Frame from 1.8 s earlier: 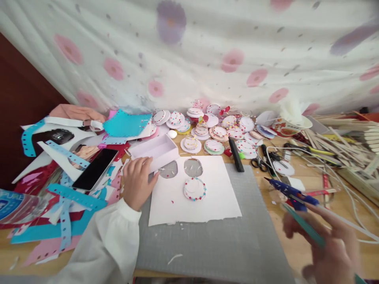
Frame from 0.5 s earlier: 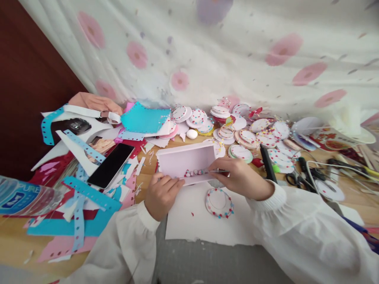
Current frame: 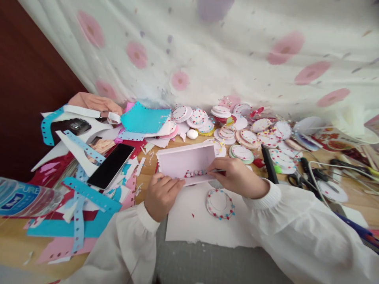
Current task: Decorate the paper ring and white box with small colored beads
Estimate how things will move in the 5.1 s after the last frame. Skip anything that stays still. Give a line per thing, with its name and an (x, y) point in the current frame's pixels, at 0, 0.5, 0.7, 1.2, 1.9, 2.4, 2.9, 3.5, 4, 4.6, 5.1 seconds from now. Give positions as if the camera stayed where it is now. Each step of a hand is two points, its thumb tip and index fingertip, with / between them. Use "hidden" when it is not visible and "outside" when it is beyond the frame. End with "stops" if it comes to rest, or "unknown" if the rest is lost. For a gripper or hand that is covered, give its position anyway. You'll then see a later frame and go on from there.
teal tweezers: (216, 171) (248, 169) (274, 186) (277, 197) (252, 204) (251, 203) (256, 204) (229, 236) (214, 213) stops
blue hot glue gun: (361, 231) (361, 231) (361, 231) (361, 231) (361, 231) (361, 231) (361, 231) (361, 231) (375, 239) (283, 189) (268, 192)
tiny blue bead: hidden hidden (233, 177) (243, 184) (224, 197) (223, 195) (226, 196) (217, 195) (215, 183) (217, 187) (219, 185)
left hand: (180, 183)/(186, 183) (178, 180)/(185, 180) (178, 177)/(185, 172) (228, 213)/(229, 186) (222, 196)/(224, 199) (222, 196)/(224, 199) (222, 196)/(224, 200) (224, 206)/(225, 221) (218, 191)/(217, 204) (218, 193)/(214, 205) (219, 195)/(216, 206)
right hand: (215, 171)/(208, 176) (235, 171)/(233, 170) (262, 184)/(259, 182) (272, 194)/(266, 194) (247, 203)/(243, 201) (245, 204)/(243, 201) (252, 204)/(251, 203) (296, 269)/(302, 268) (340, 235)/(356, 242) (259, 192)/(270, 194) (253, 197)/(261, 197)

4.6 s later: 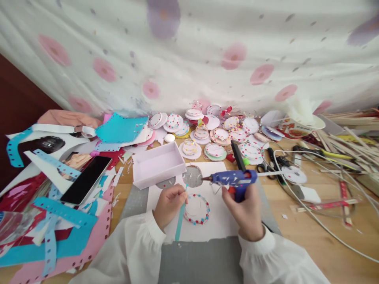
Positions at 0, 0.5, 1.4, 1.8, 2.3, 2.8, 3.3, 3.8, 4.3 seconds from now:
teal tweezers: (181, 216) (181, 213) (182, 216) (182, 216) (182, 217) (182, 218) (213, 224) (249, 209) (234, 195)
blue hot glue gun: (235, 181) (228, 185) (224, 187) (224, 187) (277, 198) (309, 218) stops
tiny blue bead: (187, 187) (189, 185) (189, 187) (190, 187) (189, 188) (186, 190) (208, 185) (219, 191) (207, 196)
left hand: (187, 193)/(184, 204) (188, 194)/(186, 206) (188, 196)/(186, 206) (188, 196)/(186, 207) (187, 196)/(185, 206) (187, 195)/(186, 207) (213, 198)/(214, 214) (213, 206)/(209, 194) (203, 209)/(201, 193)
right hand: (224, 186)/(234, 187) (221, 191)/(228, 190) (221, 193)/(227, 192) (221, 194)/(226, 191) (263, 203)/(276, 195) (290, 221)/(309, 228) (239, 245)/(244, 241) (234, 201)/(236, 204) (224, 192)/(229, 195)

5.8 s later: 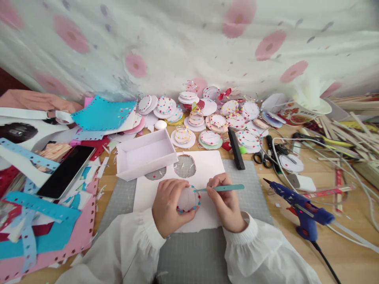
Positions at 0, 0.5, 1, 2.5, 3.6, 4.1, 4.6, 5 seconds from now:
teal tweezers: (220, 189) (219, 189) (219, 189) (219, 188) (235, 189) (211, 200) stops
left hand: (193, 205)/(191, 187) (193, 204)/(192, 189) (192, 205)/(192, 189) (193, 205)/(193, 189) (164, 185)/(166, 184) (185, 190)/(181, 191) (187, 190)/(181, 192) (194, 194)/(184, 193)
right hand: (210, 186)/(213, 188) (208, 188)/(212, 190) (209, 188)/(212, 191) (208, 187)/(213, 189) (239, 176)/(223, 183) (199, 200)/(199, 203) (200, 199)/(199, 203) (201, 197)/(200, 203)

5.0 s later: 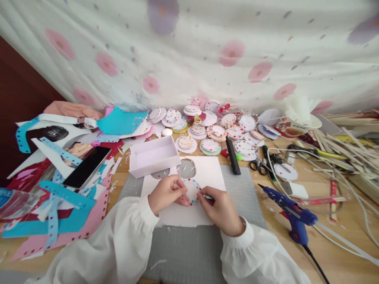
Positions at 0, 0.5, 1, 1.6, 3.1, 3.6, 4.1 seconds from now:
teal tweezers: (208, 196) (210, 196) (211, 195) (211, 195) (186, 157) (182, 167) (177, 183)
left hand: (193, 189)/(185, 189) (198, 190)/(187, 190) (199, 204)/(196, 183) (192, 200)/(195, 185) (149, 174)/(152, 177) (149, 175)/(152, 177) unknown
right hand: (199, 194)/(198, 201) (200, 193)/(200, 200) (202, 193)/(201, 198) (202, 193)/(201, 198) (178, 161)/(181, 160) unknown

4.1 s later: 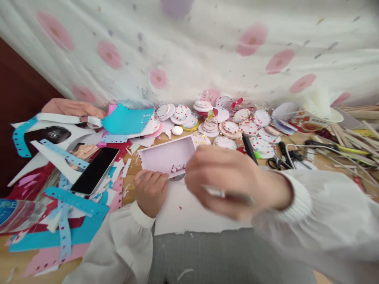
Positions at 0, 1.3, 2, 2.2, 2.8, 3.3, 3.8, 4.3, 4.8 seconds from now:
shallow white box: hidden (167, 159) (161, 154) stops
teal tweezers: (228, 195) hidden (252, 175) (249, 178) (241, 185) (242, 186) (244, 180) (240, 183) (238, 183)
tiny red bead: hidden hidden (220, 168) (222, 170) (215, 177) (208, 180) (207, 180) (209, 182) (210, 181)
right hand: (191, 189)/(187, 195) (179, 163)/(179, 169) (248, 176)/(252, 178) (246, 177)/(249, 179) (238, 185)/(242, 188) (238, 186)/(242, 188) (237, 181)/(236, 177) (238, 184)/(247, 184) (235, 184)/(244, 185)

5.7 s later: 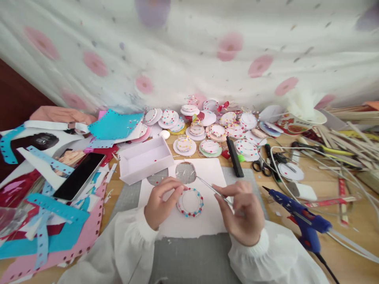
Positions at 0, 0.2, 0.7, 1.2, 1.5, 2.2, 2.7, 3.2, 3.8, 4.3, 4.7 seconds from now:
teal tweezers: (216, 191) (192, 210) (157, 234) (166, 218) (171, 205) (173, 203) (173, 203) (173, 203) (173, 203) (168, 206) (165, 224)
blue hot glue gun: (303, 216) (303, 216) (303, 216) (357, 215) (244, 173) (227, 181) (227, 182) (226, 182) (260, 193) (295, 203) (297, 205)
tiny red bead: (196, 177) (183, 186) (158, 196) (175, 184) (180, 183) (188, 180) (188, 181) (188, 180) (186, 180) (180, 179) (173, 186)
left hand: (184, 187)/(189, 191) (195, 197)/(198, 214) (163, 205)/(162, 224) (177, 194)/(172, 212) (185, 185)/(178, 200) (186, 187)/(177, 204) (186, 187)/(178, 204) (187, 186)/(177, 204) (184, 185)/(177, 203) (181, 186)/(175, 204) (174, 197)/(172, 218)
right hand: (218, 197)/(232, 210) (199, 224)/(197, 235) (301, 252)/(317, 250) (320, 220)/(342, 236) (230, 185)/(246, 189) (221, 188)/(229, 191) (221, 189)/(229, 189) (221, 190)/(227, 187) unknown

